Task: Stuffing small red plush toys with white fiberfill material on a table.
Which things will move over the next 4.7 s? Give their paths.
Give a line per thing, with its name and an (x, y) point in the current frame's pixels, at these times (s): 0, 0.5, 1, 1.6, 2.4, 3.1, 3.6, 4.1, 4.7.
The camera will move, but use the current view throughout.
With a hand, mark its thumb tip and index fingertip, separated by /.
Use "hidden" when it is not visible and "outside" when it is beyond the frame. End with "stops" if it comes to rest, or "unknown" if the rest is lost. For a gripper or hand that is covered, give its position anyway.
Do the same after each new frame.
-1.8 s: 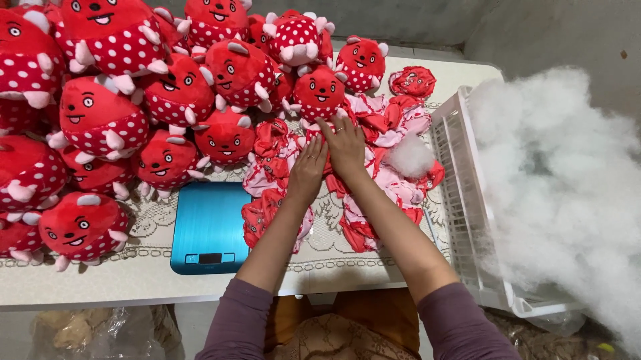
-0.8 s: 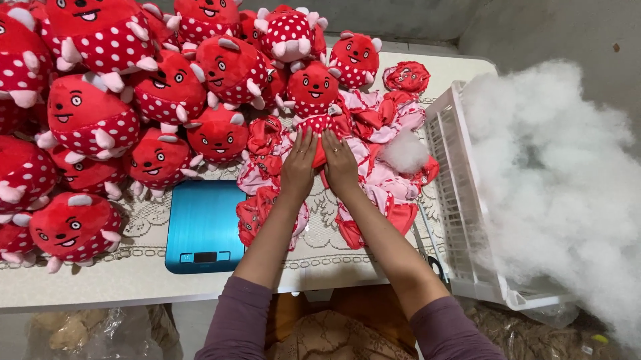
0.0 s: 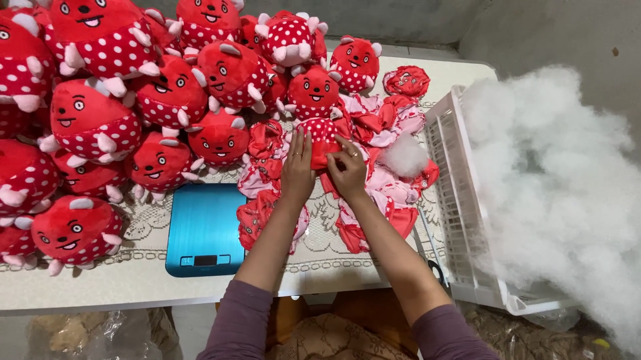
left hand: (313, 158)/(310, 133) (314, 160)/(322, 139) (314, 155)/(316, 132) (313, 158)/(319, 140) (310, 156)/(314, 139) (311, 160)/(318, 142) (313, 159)/(319, 149) (314, 157)/(317, 136) (310, 158)/(313, 135)
right hand: (329, 154)/(329, 153) (331, 151)/(326, 113) (319, 157)/(323, 120) (319, 136)/(317, 124) (326, 158)/(319, 136) (330, 152)/(322, 138) (322, 161)/(318, 135) (333, 152)/(323, 131) (325, 158)/(323, 150)

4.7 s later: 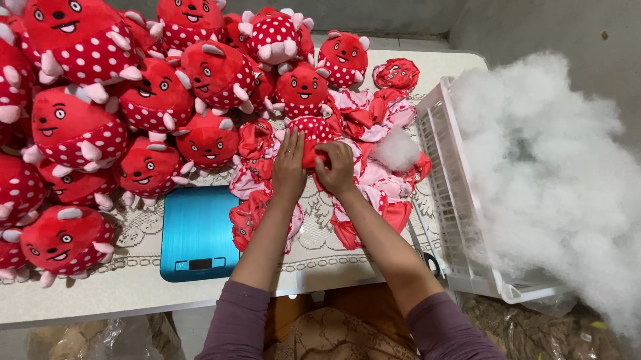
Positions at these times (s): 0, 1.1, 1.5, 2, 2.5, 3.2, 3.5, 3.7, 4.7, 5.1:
right hand: (317, 155)/(315, 146) (324, 153)/(302, 127) (304, 130)/(303, 122) (310, 146)/(302, 124) (302, 129)/(299, 123) (317, 167)/(312, 134) (318, 148)/(309, 134) (316, 149)/(309, 139) (322, 151)/(317, 148) (318, 151)/(319, 156)

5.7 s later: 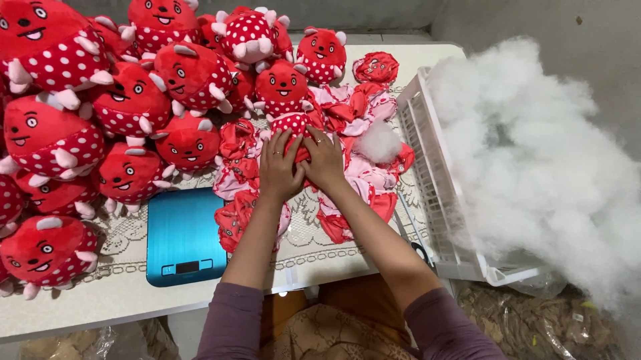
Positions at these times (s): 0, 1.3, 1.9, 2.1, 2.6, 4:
white fiberfill clump: (379, 142) (357, 141) (354, 144) (352, 146) (357, 139) (363, 140)
left hand: (300, 162)/(302, 135) (351, 145)/(358, 132) (348, 142)/(355, 123) (344, 139)/(345, 133) (342, 138)/(344, 128) (342, 145)/(342, 142)
right hand: (304, 159)/(305, 145) (353, 145)/(356, 120) (354, 147)/(355, 136) (352, 152)/(352, 137) (367, 144)/(362, 132) (366, 141)/(364, 133)

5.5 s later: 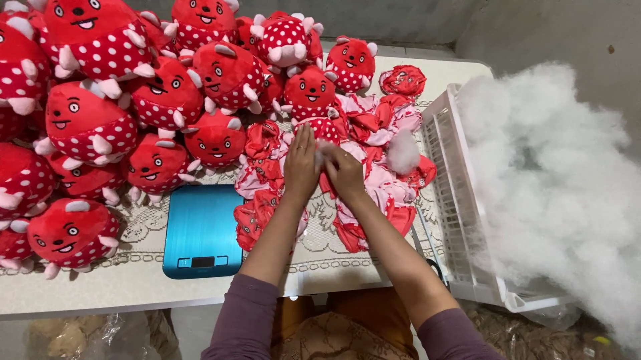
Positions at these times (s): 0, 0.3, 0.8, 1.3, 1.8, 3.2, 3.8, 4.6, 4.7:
left hand: (318, 151)/(313, 129) (315, 150)/(309, 131) (320, 153)/(319, 134) (316, 167)/(325, 134) (311, 157)/(320, 134) stops
right hand: (323, 158)/(322, 150) (325, 161)/(320, 154) (323, 146)/(322, 132) (332, 146)/(341, 140) (322, 136)/(326, 125) (322, 135)/(318, 122) (321, 135)/(321, 128) (327, 155)/(338, 125) (329, 152)/(336, 126)

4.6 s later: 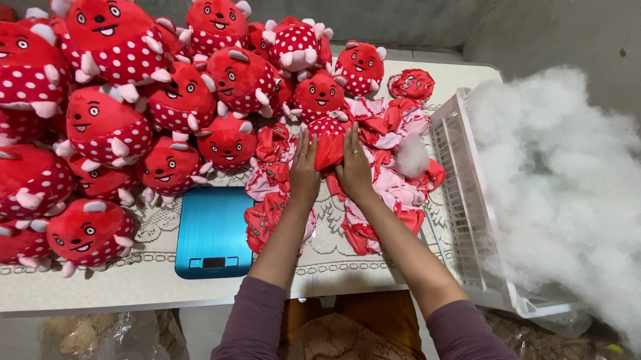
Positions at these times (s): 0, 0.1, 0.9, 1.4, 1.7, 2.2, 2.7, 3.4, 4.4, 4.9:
left hand: (316, 158)/(316, 135) (318, 157)/(316, 134) (322, 159)/(319, 134) (323, 156)/(329, 139) (331, 160)/(330, 140) (330, 163)/(327, 138) (320, 160)/(328, 138) (317, 157)/(321, 135) (319, 155)/(319, 136) (323, 164)/(330, 144)
right hand: (336, 157)/(347, 127) (338, 155)/(345, 129) (337, 157)/(338, 151) (332, 158)/(335, 138) (338, 156)/(333, 149) (338, 157)/(342, 157) (335, 150)/(331, 123) (331, 154)/(323, 130) (329, 175)/(333, 135) (340, 154)/(335, 152)

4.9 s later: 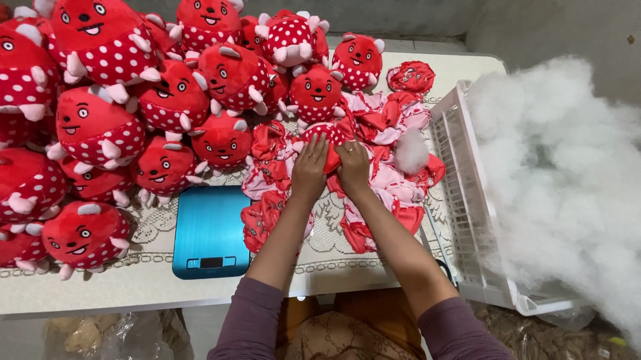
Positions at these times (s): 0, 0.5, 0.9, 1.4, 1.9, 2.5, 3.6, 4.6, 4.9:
white fiberfill clump: (411, 151) (411, 151) (411, 151) (411, 151) (414, 153) (395, 158) (385, 161) (407, 163) (407, 156)
small white fiberfill tuft: hidden hidden hidden hidden hidden hidden hidden (365, 162) (355, 154)
left hand: (323, 161)/(330, 141) (317, 153)/(324, 145) (325, 154)/(330, 136) (321, 154)/(329, 144) (345, 160)/(338, 142) (385, 156)/(391, 144) (383, 144)/(384, 137) (368, 165)/(360, 151) (350, 158)/(350, 143)
right hand: (341, 150)/(334, 149) (339, 157)/(327, 136) (342, 152)/(334, 134) (342, 155)/(333, 148) (378, 154)/(376, 137) (394, 159)/(402, 145) (389, 149)/(389, 128) (380, 161)/(399, 137) (347, 161)/(349, 138)

